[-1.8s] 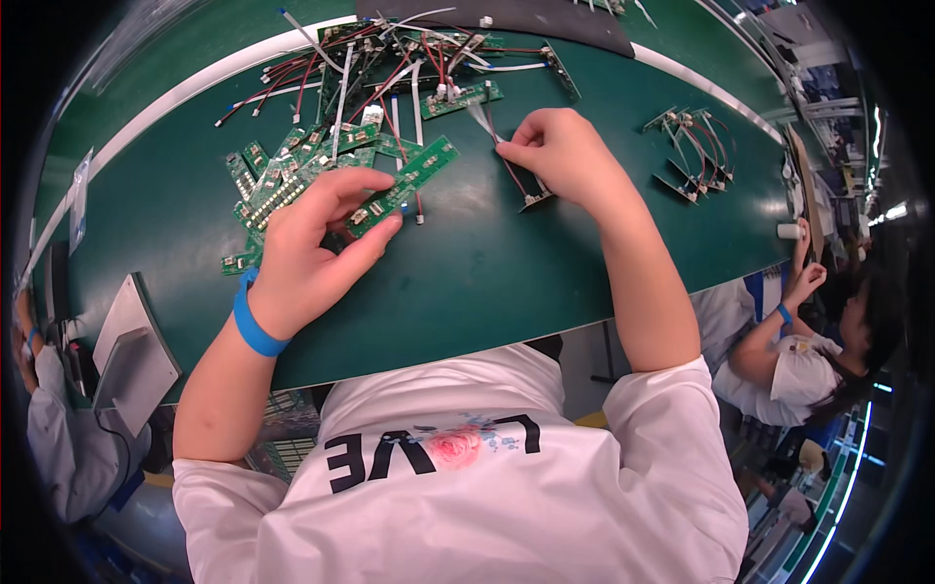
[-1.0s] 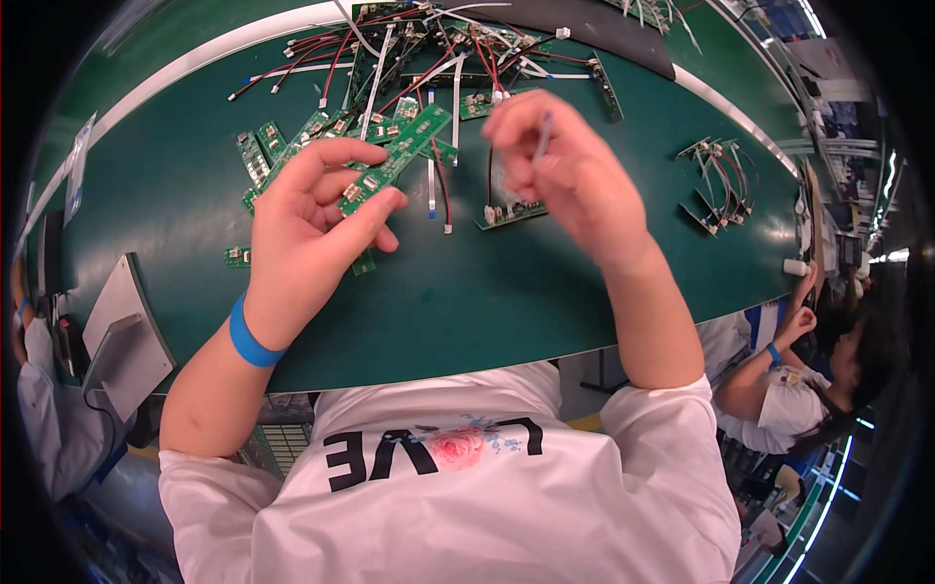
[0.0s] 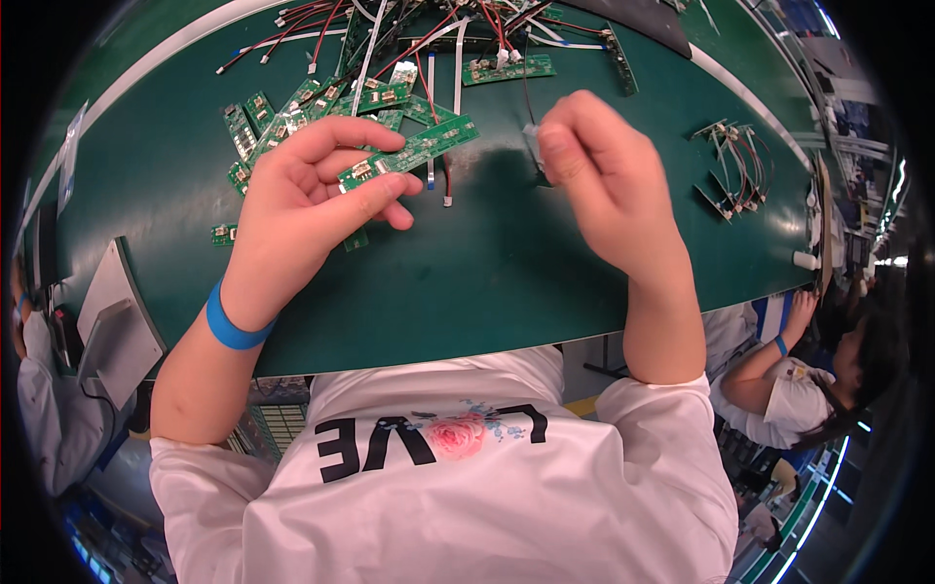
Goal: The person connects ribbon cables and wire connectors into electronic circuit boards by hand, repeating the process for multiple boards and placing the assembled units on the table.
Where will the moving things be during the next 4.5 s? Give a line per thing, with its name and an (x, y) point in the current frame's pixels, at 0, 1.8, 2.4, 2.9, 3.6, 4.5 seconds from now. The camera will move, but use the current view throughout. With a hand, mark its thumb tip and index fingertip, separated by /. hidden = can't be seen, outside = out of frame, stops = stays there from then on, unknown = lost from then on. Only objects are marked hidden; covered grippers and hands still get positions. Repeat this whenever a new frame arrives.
green circuit board: (409, 153) (434, 199) hidden hidden (432, 201) (424, 184)
circuit board with ribbon cable and wires: (546, 175) (534, 222) (535, 222) (533, 225) (521, 228) hidden
left hand: (390, 181)/(396, 140) (421, 210)/(444, 179) unknown
right hand: (538, 141)/(545, 148) (484, 212)/(485, 205) (483, 209)/(485, 205) (479, 212)/(484, 207) (473, 218)/(481, 212) (474, 193)/(473, 200)

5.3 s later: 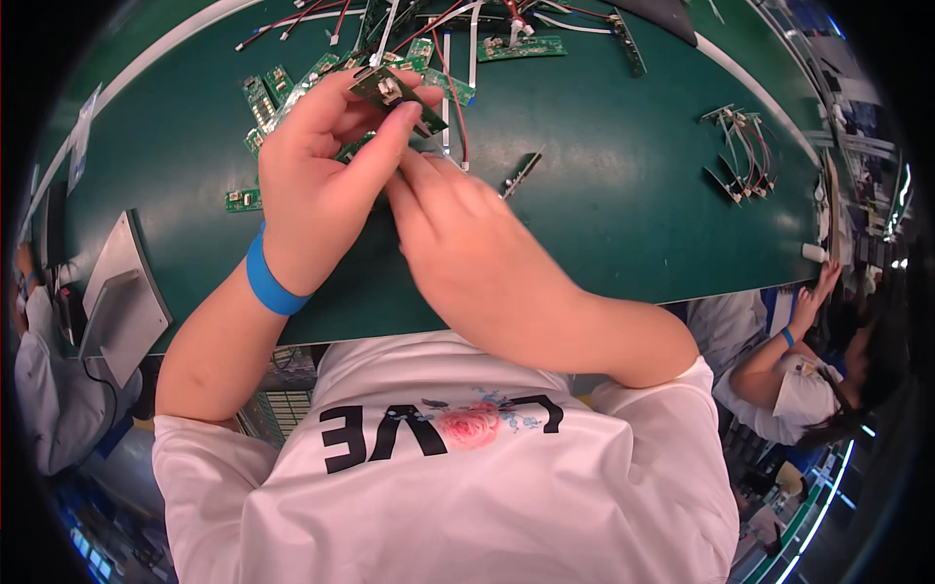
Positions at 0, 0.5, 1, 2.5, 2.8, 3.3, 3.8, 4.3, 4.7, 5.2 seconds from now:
green circuit board: (400, 99) (387, 79) (398, 96) (442, 151) (623, 94) (700, 93) stops
circuit board with ribbon cable and wires: (522, 174) (514, 133) hidden (477, 191) (639, 183) (696, 159) stops
green circuit board: hidden hidden hidden hidden (373, 159) (384, 130) (485, 146) (474, 186) (483, 205) (484, 200)
circuit board with ribbon cable and wires: hidden hidden hidden hidden hidden hidden hidden hidden outside (657, 74)
left hand: (407, 116)/(411, 80) (402, 97)/(413, 59) (414, 125)/(427, 66) (429, 187)/(467, 101) (388, 160)/(400, 98) (401, 132)/(405, 103) (414, 169)/(432, 140) (435, 230)/(443, 195) (442, 235)/(463, 191) (442, 239)/(467, 187)
right hand: (420, 247)/(405, 201) (431, 213)/(429, 201) (447, 132)/(445, 119) (483, 150)/(479, 145) (666, 86)/(653, 91) (527, 127)/(531, 89) (482, 149)/(475, 176) (566, 54)/(570, 42) outside (709, 22)/outside

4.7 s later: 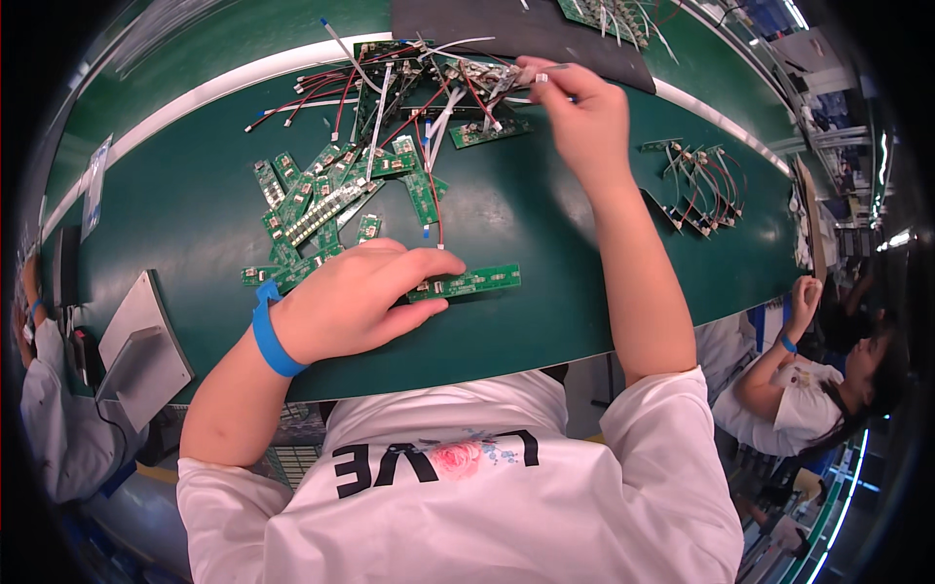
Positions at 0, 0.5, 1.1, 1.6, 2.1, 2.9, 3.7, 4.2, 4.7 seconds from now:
green circuit board: (465, 283) (465, 279) (409, 194) (438, 226) (433, 236) stops
circuit board with ribbon cable and wires: (507, 80) (598, 160) (498, 202) (508, 184) (512, 200) hidden (502, 254) (497, 257) (504, 251)
circuit board with ribbon cable and wires: hidden (561, 203) (543, 227) stops
left hand: (433, 309)/(448, 272) (433, 313)/(451, 269) (391, 222)/(390, 181) (409, 253)/(416, 206) (412, 251)/(421, 216) (397, 240)/(419, 222) (407, 244)/(428, 226) (415, 246)/(435, 224) (426, 247)/(426, 220)
right hand: (532, 75)/(525, 73) (640, 101)/(615, 80) (507, 198)/(488, 167) (517, 209)/(511, 196) (482, 248)/(491, 242) (466, 260)/(478, 255) (473, 252)/(482, 247) (473, 260)/(480, 258) (475, 272)/(475, 241)

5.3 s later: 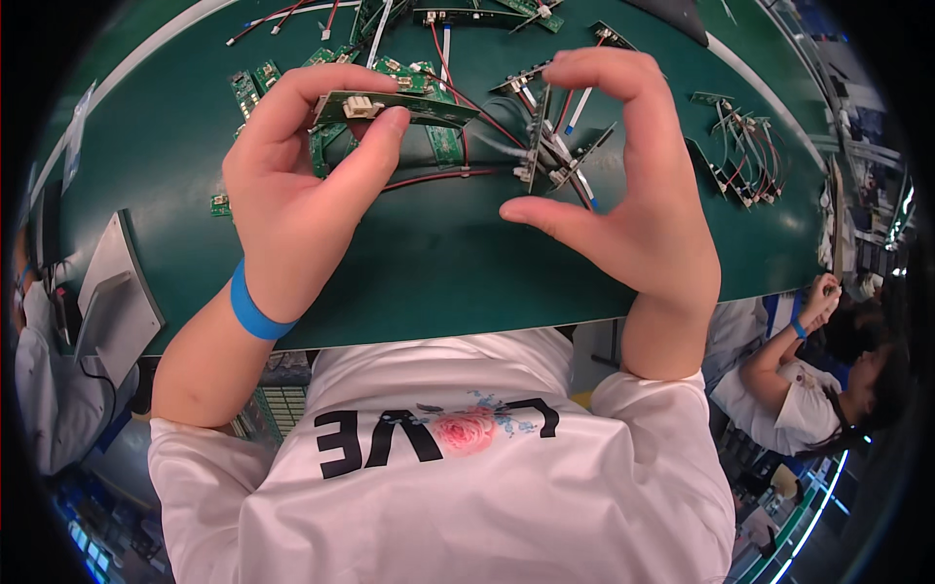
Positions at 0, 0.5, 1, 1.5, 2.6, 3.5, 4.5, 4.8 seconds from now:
green circuit board: (397, 108) (396, 102) (339, 53) (296, 79) (396, 116) (676, 91) (744, 125) (744, 125)
circuit board with ribbon cable and wires: (538, 139) (529, 144) hidden hidden hidden (669, 181) (708, 180) (708, 180)
green circuit board: hidden hidden hidden hidden hidden (400, 205) (426, 137) (484, 95)
circuit board with ribbon cable and wires: (584, 155) (584, 155) (584, 155) (584, 155) (584, 155) (584, 155) (647, 95) (642, 87)
left hand: (395, 128)/(385, 82) (382, 113)/(375, 68) (356, 61)/(370, 41) (381, 119)/(389, 56) (392, 182)/(446, 93) (372, 302)/(406, 212) (403, 155)/(401, 134) (462, 103)/(458, 92)
right hand: (521, 186)/(547, 106) (414, 246)/(405, 219) (404, 156)/(404, 115) (392, 111)/(395, 85) (442, 178)/(457, 142) (721, 103)/(709, 77) (617, 121)/(651, 89) (470, 157)/(479, 143)

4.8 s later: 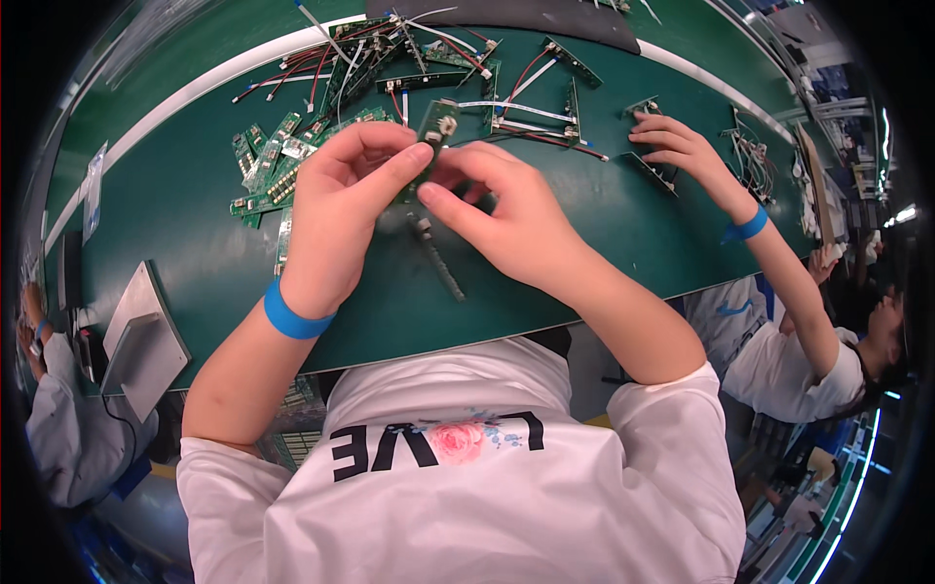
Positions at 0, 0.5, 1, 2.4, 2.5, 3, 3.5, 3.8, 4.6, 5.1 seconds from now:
green circuit board: (430, 143) (436, 198) (459, 209) (418, 172) (419, 173) (420, 179) (422, 180) stops
circuit board with ribbon cable and wires: (573, 109) (573, 109) hidden (509, 188) stops
green circuit board with LED rows: (438, 260) (462, 251) stops
left hand: (417, 152)/(415, 144) (412, 227)/(414, 201) (429, 254)/(430, 208) (405, 201)/(412, 162) (405, 199)/(418, 162) (408, 197)/(424, 166) stops
right hand: (433, 192)/(440, 181) (447, 194)/(448, 227) (511, 103)/(512, 95) (472, 184)/(478, 176) (470, 189)/(478, 180) (460, 190)/(466, 184) stops

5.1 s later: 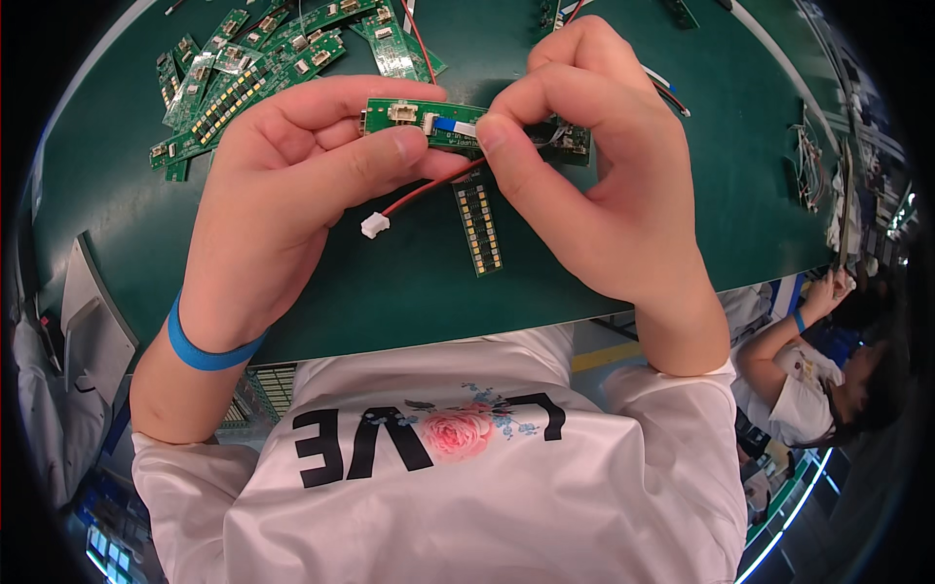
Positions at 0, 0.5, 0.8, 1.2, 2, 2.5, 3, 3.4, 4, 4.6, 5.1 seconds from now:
green circuit board: (432, 121) (427, 125) (422, 127) (423, 117) (318, 53) (277, 26) (351, 59) (373, 72) (621, 53) (756, 94) (839, 146)
circuit board with ribbon cable and wires: (565, 143) (561, 145) (561, 144) (567, 154) (534, 124) hidden hidden hidden (591, 168) (727, 193) (814, 225)
green circuit board with LED rows: (478, 223) (478, 223) (478, 223) (478, 223) (478, 223) (478, 223) (478, 223) (478, 223) (478, 223) (477, 115) (498, 151)
left hand: (400, 139)/(433, 94) (397, 141)/(431, 95) (415, 146)/(441, 100) (398, 131)/(414, 91) (324, 77)/(348, 22) (345, 54)/outside (364, 105)/(384, 26) (366, 127)/(397, 19) (373, 137)/outside (430, 145)/(426, 122) (420, 215)/(425, 162)
right hand: (494, 137)/(502, 124) (486, 142)/(494, 129) (476, 142)/(484, 130) (563, 112)/(545, 87) (377, 200)/(357, 178) (413, 70)/(415, 16) (421, 79)/(440, 56) (428, 98)/(447, 76) (736, 32)/(707, 33) (757, 95)/(763, 86) (499, 132)/(502, 63)

